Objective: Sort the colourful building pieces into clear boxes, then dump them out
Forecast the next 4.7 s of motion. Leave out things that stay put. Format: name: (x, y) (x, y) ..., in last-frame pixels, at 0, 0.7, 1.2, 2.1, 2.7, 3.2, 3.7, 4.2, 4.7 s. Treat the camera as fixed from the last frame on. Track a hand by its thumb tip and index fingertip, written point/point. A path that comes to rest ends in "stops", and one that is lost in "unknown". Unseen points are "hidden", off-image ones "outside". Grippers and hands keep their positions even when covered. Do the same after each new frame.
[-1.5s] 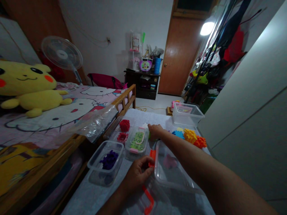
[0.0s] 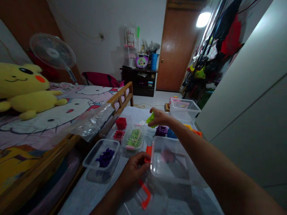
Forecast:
lime green building cube: (151, 119) (164, 161) (160, 162) (162, 162) stops
flat lime green building piece: hidden hidden (143, 158) (144, 161) (145, 163) (145, 163) (144, 161) (143, 162) (138, 166)
left hand: (151, 164)/(150, 162) (151, 165)/(151, 154) (143, 165)/(147, 151) (154, 159)/(154, 154) (149, 161)/(149, 158) (148, 163)/(149, 159) (147, 163)/(147, 158) (142, 167)/(145, 158) (137, 173)/(138, 162)
right hand: (150, 126)/(150, 114) (167, 174)/(159, 153) (162, 172)/(155, 152) (169, 161)/(168, 152) (165, 160)/(166, 154) (166, 159)/(164, 153) (166, 155)/(167, 154) (171, 152)/(172, 152) (167, 164)/(165, 151)

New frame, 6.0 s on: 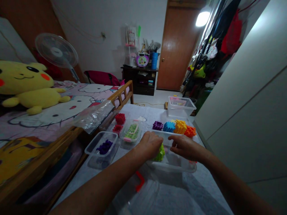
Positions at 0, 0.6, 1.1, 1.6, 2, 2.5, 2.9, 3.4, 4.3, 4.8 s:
left hand: (159, 147)/(160, 145) (149, 137)/(152, 131) (147, 138)/(150, 133) (148, 138)/(153, 135) (148, 139)/(152, 138) stops
right hand: (171, 148)/(167, 140) (163, 157)/(159, 152) (170, 147)/(165, 144) (156, 125)/(155, 119) (160, 129)/(158, 126) (159, 131)/(158, 129) (159, 129)/(156, 126) (158, 128)/(154, 119) (160, 125)/(158, 124) (159, 122)/(155, 121)

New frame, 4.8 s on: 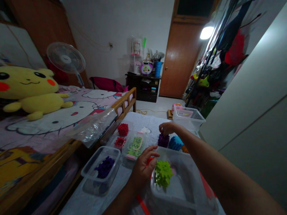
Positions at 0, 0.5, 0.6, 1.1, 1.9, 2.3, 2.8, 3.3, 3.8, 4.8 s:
purple building cube: (163, 140) (161, 140) (160, 141) (159, 142) (158, 142) (158, 142) (166, 132) (181, 178) (178, 180) (177, 176)
right hand: (166, 136)/(160, 133) (164, 150)/(157, 128) (164, 152)/(156, 131) (160, 148)/(157, 138) (159, 144)/(156, 139) (160, 144)/(155, 139) (166, 140)/(160, 126) (187, 192)/(173, 173) (181, 189)/(170, 170) (176, 182)/(174, 173)

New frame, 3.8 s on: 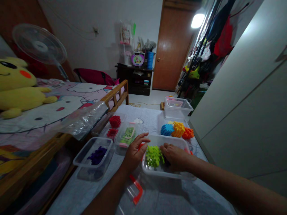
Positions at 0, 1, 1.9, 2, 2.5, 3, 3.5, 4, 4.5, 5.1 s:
clear lid with orange handle: (132, 193) (132, 193) (132, 193) (132, 193) (132, 193) (129, 198) (129, 195) (127, 208) (143, 203) (169, 165)
left hand: (147, 144)/(150, 143) (146, 144)/(150, 143) (147, 144)/(151, 143) (146, 144)/(151, 142) (143, 142)/(149, 140) (123, 174)/(129, 167) (122, 176)/(127, 162) (118, 185)/(121, 171) (122, 179)/(129, 162) (151, 153)/(153, 143)
right hand: (169, 167)/(161, 153) (165, 161)/(164, 155) (154, 158)/(155, 149) (158, 154)/(158, 146) outside/(174, 213) (158, 202)/(157, 189) (157, 203)/(152, 184) (162, 214)/(158, 187) (183, 197)/(177, 173) (200, 155)/(194, 144)

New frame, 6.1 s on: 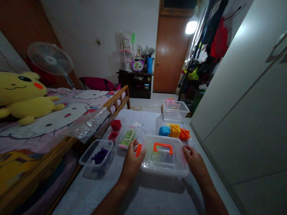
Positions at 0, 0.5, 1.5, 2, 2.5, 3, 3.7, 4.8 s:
clear box with orange latches: (165, 160) (165, 161) (165, 160) (164, 161) (163, 161) (164, 161) (158, 121) (142, 119)
clear lid with orange handle: (164, 155) (165, 155) (164, 155) (164, 155) (163, 155) (163, 156) (159, 114) (142, 114)
left hand: (144, 148)/(136, 140) (146, 152)/(142, 143) (148, 154)/(144, 143) (142, 153)/(144, 147) (142, 150)/(145, 150) (144, 150)/(145, 152) (151, 151)/(150, 154) (152, 160)/(153, 161)
right hand: (183, 146)/(181, 147) (183, 154)/(185, 148) (178, 161)/(182, 149) (182, 152)/(179, 157) (182, 150)/(179, 158) (179, 151)/(176, 157) (174, 119)/(173, 119) (152, 114)/(153, 115)

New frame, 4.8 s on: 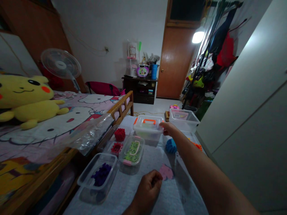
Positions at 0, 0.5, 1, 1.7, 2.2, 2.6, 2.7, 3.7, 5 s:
large clear box with label: (183, 120) (183, 120) (183, 120) (184, 120) (187, 119) (188, 119) (190, 117) (181, 208) (163, 194)
left hand: (161, 182)/(162, 183) (161, 182)/(161, 183) (162, 182)/(161, 183) (163, 179)/(163, 180) (175, 129)/(176, 123) (176, 125)/(177, 120) (176, 123)/(178, 119) (145, 194)/(140, 172) (134, 181)/(134, 171)
right hand: (159, 124)/(159, 125) (162, 124)/(163, 125) (177, 122)/(178, 122) (180, 123)/(180, 118) (182, 126)/(182, 121) unknown

